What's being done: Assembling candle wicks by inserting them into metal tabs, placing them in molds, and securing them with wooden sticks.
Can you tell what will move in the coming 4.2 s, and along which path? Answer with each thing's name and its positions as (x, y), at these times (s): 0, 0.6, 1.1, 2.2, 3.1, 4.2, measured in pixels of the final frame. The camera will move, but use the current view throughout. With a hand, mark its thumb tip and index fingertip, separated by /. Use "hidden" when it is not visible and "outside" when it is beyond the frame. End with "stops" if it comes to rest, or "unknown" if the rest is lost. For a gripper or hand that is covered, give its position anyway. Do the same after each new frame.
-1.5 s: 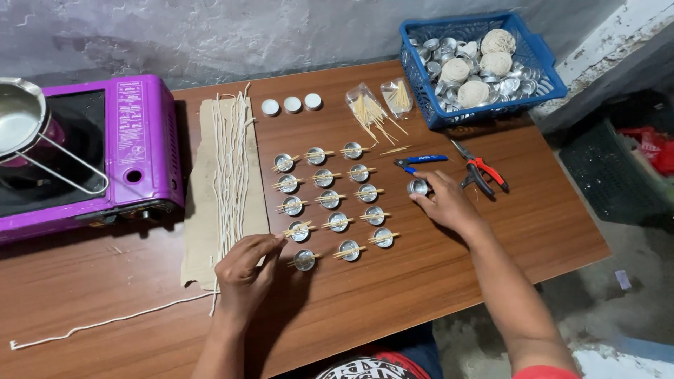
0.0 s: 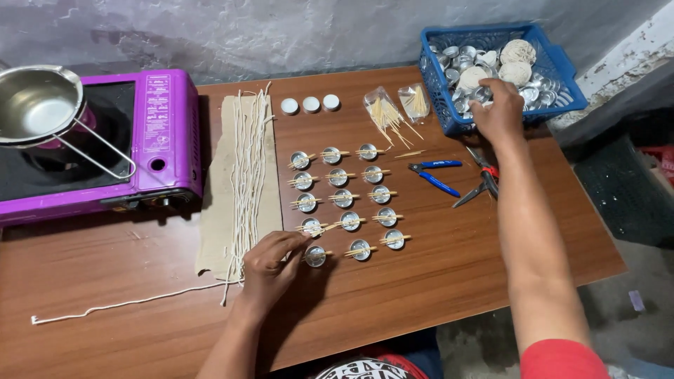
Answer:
small aluminum tealight cup: (482, 96) (426, 228) stops
wooden stick holder with wick: (326, 228) (342, 238) (381, 257) (427, 228) stops
left hand: (305, 242)/(308, 242) (323, 248)/(328, 248) (364, 265)/(369, 267) (227, 253)/(225, 248) (223, 248)/(219, 240) (202, 217)/(198, 209)
right hand: (469, 109)/(476, 87) (421, 241)/(420, 217) (392, 256)/(386, 253) (427, 243)/(421, 210) (448, 224)/(445, 207) (410, 138)/(407, 134)

